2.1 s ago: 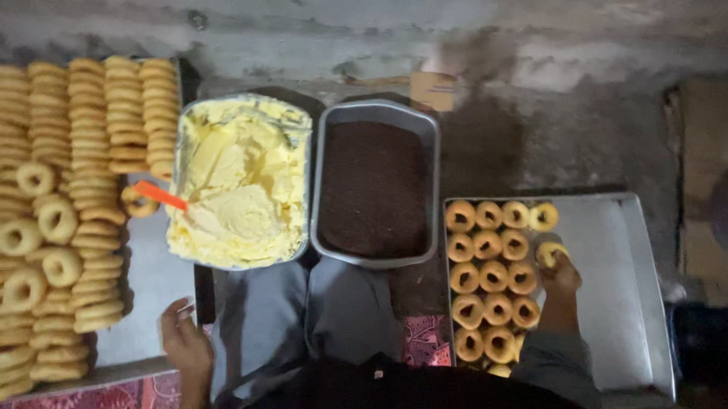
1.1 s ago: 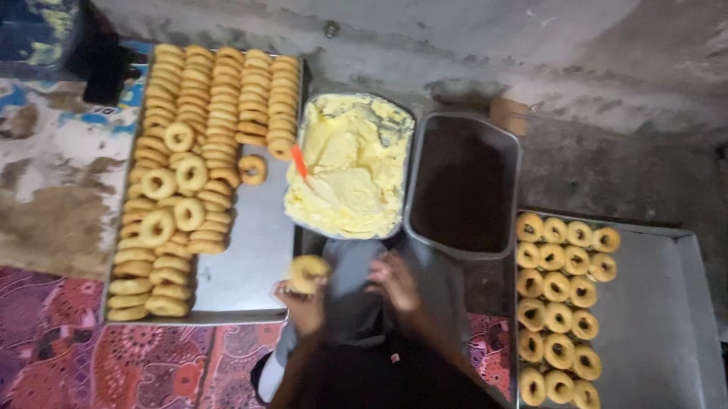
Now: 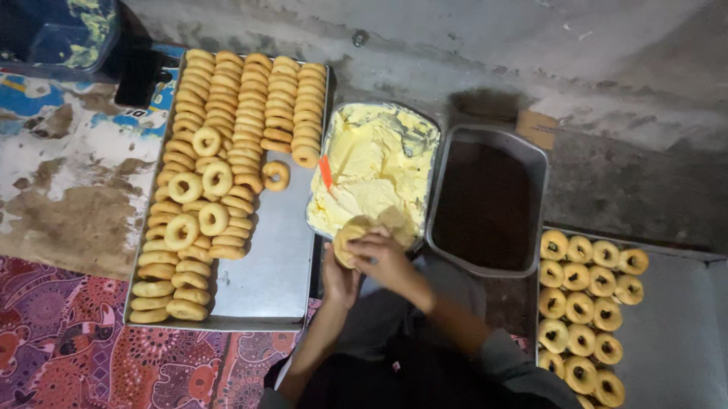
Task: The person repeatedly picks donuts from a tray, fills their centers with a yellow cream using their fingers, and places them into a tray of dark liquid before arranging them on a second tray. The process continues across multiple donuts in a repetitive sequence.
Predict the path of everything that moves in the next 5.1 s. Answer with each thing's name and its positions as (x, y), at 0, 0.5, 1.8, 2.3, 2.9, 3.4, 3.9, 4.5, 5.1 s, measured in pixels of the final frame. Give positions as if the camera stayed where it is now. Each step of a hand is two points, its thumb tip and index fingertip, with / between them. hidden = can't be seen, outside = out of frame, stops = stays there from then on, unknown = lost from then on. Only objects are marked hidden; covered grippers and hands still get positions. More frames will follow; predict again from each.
ring donut: (345, 250) (349, 247) (470, 221) (489, 212) (628, 323) (624, 316) stops
ring donut: (357, 235) (379, 202) (506, 230) (488, 223) (628, 330) hidden hidden hidden hidden
ring donut: hidden hidden hidden hidden hidden hidden (310, 263) (374, 299) (344, 254)
ring donut: hidden hidden hidden hidden hidden hidden (318, 253) (394, 265) (380, 202)
left hand: (328, 244)/(348, 233) (331, 248)/(345, 237) (465, 223)/(461, 217) (475, 217)/(483, 216) (264, 270)/(253, 263) (235, 227)/(198, 242) (317, 269)/(293, 261) (354, 276)/(365, 276) (320, 245)/(341, 238)
right hand: (362, 246)/(360, 232) (369, 224)/(367, 213) (521, 231)/(515, 226) (509, 219)/(509, 211) (637, 317)/(633, 318) (654, 304)/(684, 312) (405, 274)/(404, 258) (387, 284)/(377, 268) (382, 211)/(381, 200)

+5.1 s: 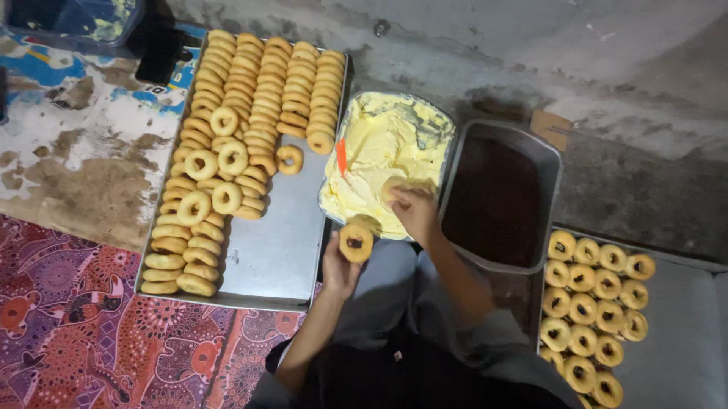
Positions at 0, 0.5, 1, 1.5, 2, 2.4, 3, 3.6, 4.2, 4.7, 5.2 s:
ring donut: (356, 242) (370, 257) (357, 238) (360, 229) (371, 226) (453, 235) (487, 213) (628, 308) (621, 354) (631, 355) (631, 355)
ring donut: (395, 192) (398, 196) (400, 195) (373, 215) (398, 227) (507, 226) (488, 220) (630, 313) hidden hidden hidden
ring donut: hidden hidden hidden hidden hidden hidden hidden hidden hidden (238, 209) (291, 252)
left hand: (332, 231)/(353, 226) (352, 252)/(372, 238) (335, 230)/(357, 224) (347, 226)/(359, 216) (359, 229)/(370, 219) (451, 232)/(457, 232) (469, 216)/(480, 214) (450, 232)/(453, 216) (243, 266)/(234, 255) (252, 207)/(229, 203) (287, 256)/(275, 258)
right hand: (396, 200)/(395, 190) (398, 202)/(396, 194) (396, 214)/(395, 203) (384, 220)/(381, 209) (402, 244)/(397, 230) (499, 225)/(505, 219) (509, 228)/(513, 213) (644, 310)/(638, 303) (645, 343)/(639, 341) (578, 269)/(587, 265) (383, 259)/(380, 246)

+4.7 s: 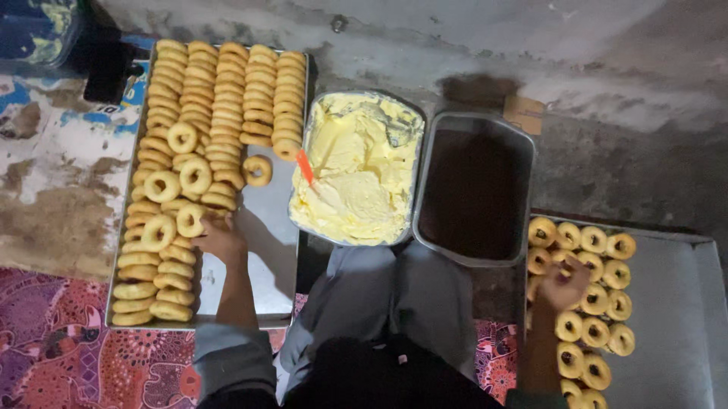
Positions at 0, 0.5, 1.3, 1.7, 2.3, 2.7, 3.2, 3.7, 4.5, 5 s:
ring donut: (216, 219) (274, 260) (321, 255) (330, 246) (334, 243) (332, 236) (403, 230) (462, 204) (574, 258) (616, 372)
ring donut: hidden (278, 253) (330, 263) (359, 213) (341, 226) (341, 228) (423, 231) (490, 216) (567, 266) (611, 378)
left hand: (230, 216)/(206, 214) (270, 264)/(259, 267) (306, 249)/(317, 242) (307, 240)/(328, 230) (316, 241)/(333, 231) (322, 241)/(331, 229) (390, 233)/(402, 226) (454, 209)/(453, 205) (442, 210)/(448, 190) (307, 266)/(316, 264)
right hand: (562, 260)/(571, 255) (366, 263)/(363, 249) (335, 286)/(330, 259) (353, 229)/(348, 218) (348, 232)/(344, 219) (353, 251)/(346, 237) (427, 246)/(428, 233) (499, 214)/(498, 207) (562, 270)/(569, 256) (626, 364)/(616, 358)

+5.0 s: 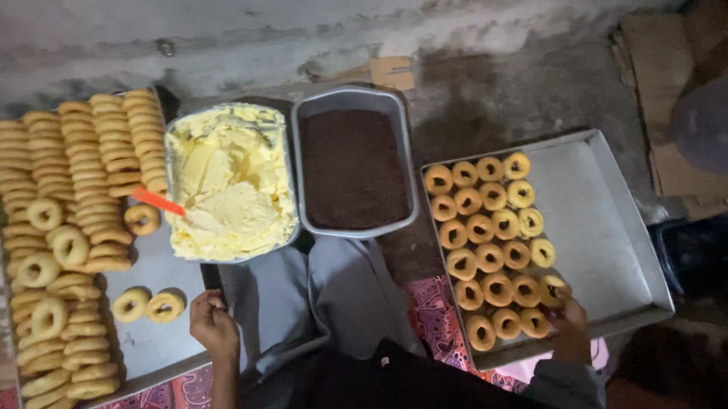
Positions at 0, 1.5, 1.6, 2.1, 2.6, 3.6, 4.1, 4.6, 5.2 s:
ring donut: (131, 304) (225, 293) (224, 291) (231, 276) (235, 272) (340, 201) (342, 195) (551, 260) (560, 323)
ring donut: (165, 307) (257, 267) (265, 220) (262, 213) (252, 235) (385, 194) (349, 207) (549, 268) hidden
left hand: (214, 307)/(221, 302) (197, 286)/(214, 280) (194, 288)/(215, 280) (207, 278)/(222, 262) (207, 274)/(227, 257) (337, 209)/(338, 203) (332, 200)/(344, 193) (293, 233)/(291, 224) (195, 307)/(193, 301)
right hand: (560, 280)/(553, 277) (236, 298)/(226, 284) (244, 260)/(234, 246) (229, 253)/(220, 244) (229, 270)/(217, 265) (397, 190)/(390, 182) (355, 195)/(364, 176) (544, 271)/(553, 261) (544, 299)/(542, 292)

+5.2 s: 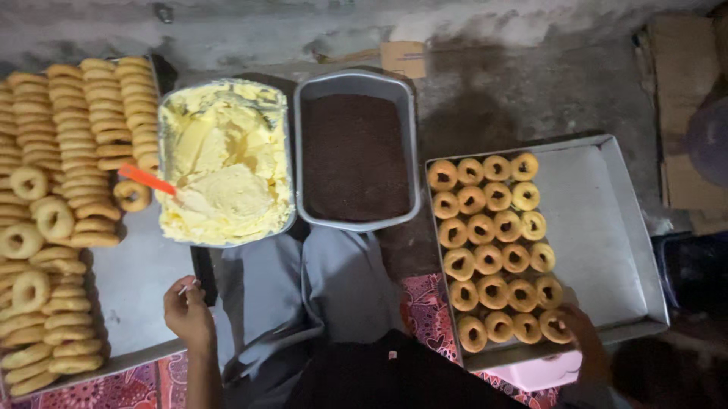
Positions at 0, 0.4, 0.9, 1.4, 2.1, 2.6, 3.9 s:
ring donut: (94, 240) (94, 240) (93, 237) (217, 261) (225, 259) (224, 253) (330, 135)
ring donut: (96, 226) (96, 226) (101, 226) (221, 249) (231, 204) (218, 231) (375, 167)
left hand: (190, 285)/(189, 279) (153, 286)/(148, 282) (124, 229)/(90, 233) (215, 271)/(198, 270) (199, 255)/(222, 246) (203, 254)/(222, 240) (332, 146)/(329, 139)
right hand: (542, 300)/(541, 293) (542, 275)/(553, 275) (358, 183)/(361, 169) (283, 240)/(284, 227) (227, 228)/(217, 222) (230, 241)/(220, 234) (381, 170)/(381, 163)

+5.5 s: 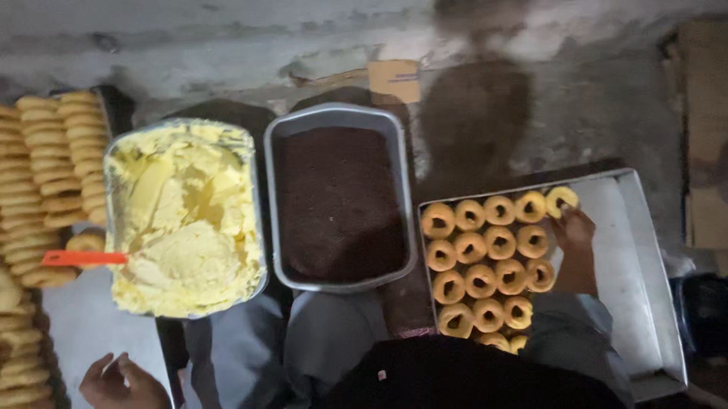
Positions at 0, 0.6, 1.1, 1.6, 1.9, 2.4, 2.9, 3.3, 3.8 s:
ring donut: (562, 202) (513, 228) stops
ring donut: (48, 276) (36, 289) (26, 323) (160, 366) (165, 330) (163, 329) (150, 329) (145, 332) (183, 316)
ring donut: hidden (31, 277) (33, 310) (163, 355) (173, 278) (153, 314) (146, 332) (167, 268) (184, 314)
left hand: (125, 361)/(113, 363) (76, 283)/(33, 286) (53, 313)/(34, 326) (137, 358)/(157, 348) (140, 329)/(166, 312) (147, 329)/(165, 308) (138, 332)/(157, 310) (131, 344)/(145, 316) (170, 320)/(189, 299)
right hand: (543, 205)/(553, 197) (419, 224)/(421, 221) (284, 290)/(284, 277) (179, 384)/(157, 362) (180, 299)/(167, 291) (175, 314)/(163, 305) (171, 343)/(154, 336) (175, 289)/(159, 282) (203, 330)/(188, 321)

